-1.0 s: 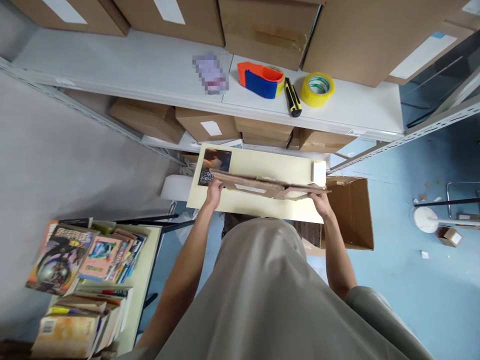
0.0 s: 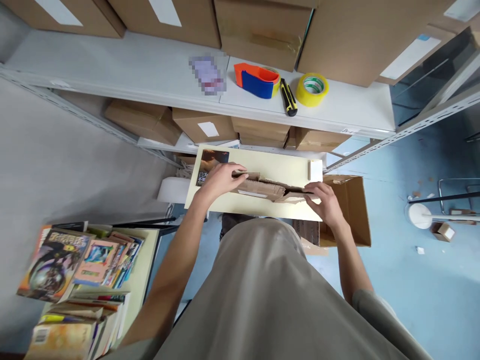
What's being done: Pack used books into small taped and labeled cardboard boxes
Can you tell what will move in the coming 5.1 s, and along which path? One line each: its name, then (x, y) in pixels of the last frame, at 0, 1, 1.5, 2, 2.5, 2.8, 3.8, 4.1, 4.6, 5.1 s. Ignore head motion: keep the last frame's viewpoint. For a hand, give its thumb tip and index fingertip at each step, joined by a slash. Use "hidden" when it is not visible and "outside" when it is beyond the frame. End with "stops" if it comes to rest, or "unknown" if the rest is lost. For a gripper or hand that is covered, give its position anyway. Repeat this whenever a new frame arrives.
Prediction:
small cardboard box: (270, 189) (268, 178) (271, 183) (269, 179) (270, 183) (274, 173) (264, 181) (264, 180) (262, 183) (262, 184)
left hand: (247, 176)/(247, 172) (229, 169)/(225, 178) (237, 188)/(233, 190) (234, 173)/(236, 179) (236, 184)/(237, 182) (242, 172)/(244, 168) (237, 180)/(235, 169) (253, 191)/(251, 181) (245, 179)/(243, 172) (240, 175)/(240, 171)
right hand: (306, 194)/(303, 192) (310, 188)/(302, 188) (306, 182)/(304, 184) (304, 185)/(296, 179) (303, 188)/(297, 181) (303, 178)/(298, 175) (286, 168)/(289, 158) (282, 154)/(286, 151) (283, 174)/(282, 170) (285, 170)/(284, 165)

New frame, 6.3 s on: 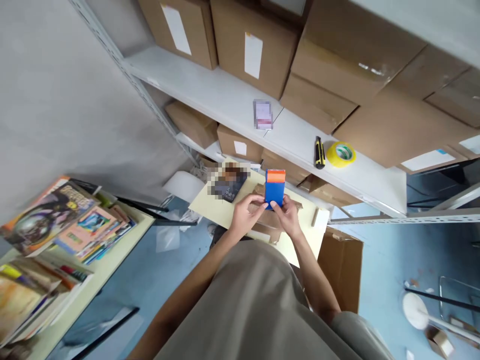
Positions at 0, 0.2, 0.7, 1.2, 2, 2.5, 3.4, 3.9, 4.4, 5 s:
small cardboard box: (273, 216) (273, 216) (273, 216) (273, 216) (273, 216) (273, 216) (273, 216) (243, 188) (248, 191) (254, 195)
orange and blue tape dispenser: (275, 188) (277, 201) (274, 212) (264, 204) (260, 210) (268, 196) (261, 202) (262, 202) (263, 204) (285, 210)
left hand: (266, 202)/(264, 200) (267, 214)/(265, 212) (267, 209)/(266, 195) (252, 198)/(255, 191) (248, 194)/(248, 203) (246, 192)/(244, 200) (254, 199)/(251, 202) (262, 213)/(261, 199) (270, 209)/(272, 195) (263, 214)/(268, 204)
right hand: (273, 200)/(273, 197) (270, 213)/(271, 209) (271, 223)/(276, 221) (263, 217)/(272, 213) (255, 213)/(267, 215) (261, 195)/(281, 203) (255, 203)/(270, 208) (257, 202)/(272, 208) (259, 205)/(274, 209) (274, 210)/(293, 217)

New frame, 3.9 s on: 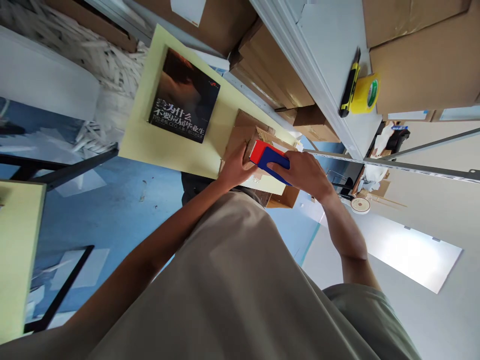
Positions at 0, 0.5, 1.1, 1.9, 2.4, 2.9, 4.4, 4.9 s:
small cardboard box: (251, 145) (256, 148) (255, 155) (258, 157) (256, 156) (250, 153) (256, 155) (251, 154)
orange and blue tape dispenser: (270, 160) (271, 163) (290, 167) (290, 168) (290, 168) (282, 171) (332, 49) (332, 49)
left hand: (254, 163)/(249, 142) (265, 159)/(265, 138) (254, 162)/(257, 147) (250, 159)/(244, 145) (248, 155)/(236, 140) (238, 145)/(232, 131) (244, 145)/(234, 133) (241, 146)/(234, 145)
right hand: (268, 163)/(282, 168) (271, 167)/(284, 169) (282, 168)/(295, 172) unknown

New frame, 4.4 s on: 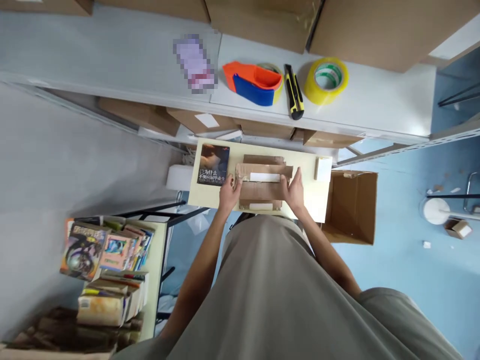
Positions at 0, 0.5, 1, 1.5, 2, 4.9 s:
small cardboard box: (263, 183) (263, 182) (271, 174) (270, 188) (271, 164) hidden
left hand: (242, 179)/(237, 172) (241, 179)/(242, 180) (242, 193)/(241, 188) (241, 184)/(245, 181) (242, 171)/(244, 170) (217, 188)/(217, 190)
right hand: (281, 174)/(294, 162) (281, 181)/(280, 182) (291, 200)/(292, 194) (301, 186)/(295, 189) (302, 180)/(296, 177) (217, 177)/(216, 177)

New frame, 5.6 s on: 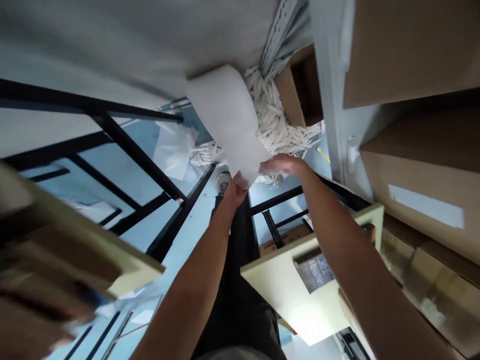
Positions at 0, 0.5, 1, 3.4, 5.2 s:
white foam wrapping sheet: (246, 155) (289, 296) hidden (318, 306) (326, 320)
left hand: (241, 170)/(240, 169) (231, 216)/(235, 208) unknown
right hand: (258, 165)/(263, 167) (341, 244)/(349, 244) unknown

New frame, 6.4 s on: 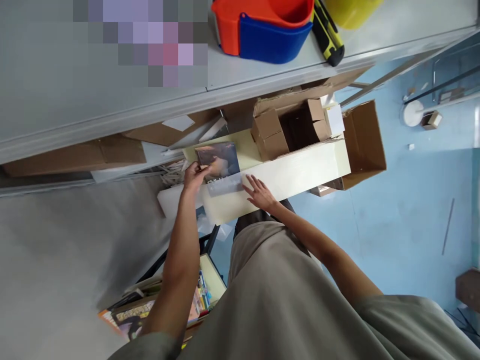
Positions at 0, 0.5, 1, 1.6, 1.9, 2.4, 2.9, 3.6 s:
dark-covered book: (219, 167) (247, 171) (308, 175) (295, 170) stops
white foam wrapping sheet: (271, 180) (278, 177) (278, 177) (269, 179) (271, 178) (259, 182) stops
left hand: (215, 166)/(207, 166) (235, 187)/(218, 186) (303, 169)/(294, 175) (288, 167)/(283, 170) (288, 165)/(282, 168) (299, 167)/(296, 174) (294, 173)/(293, 176) (311, 182)/(301, 169)
right hand: (250, 197)/(244, 185) (268, 192)/(264, 180) (321, 167)/(314, 174) (322, 159)/(324, 159) (322, 161)/(324, 165) (296, 172)/(292, 170) (304, 164)/(304, 160) (303, 166)/(309, 166)

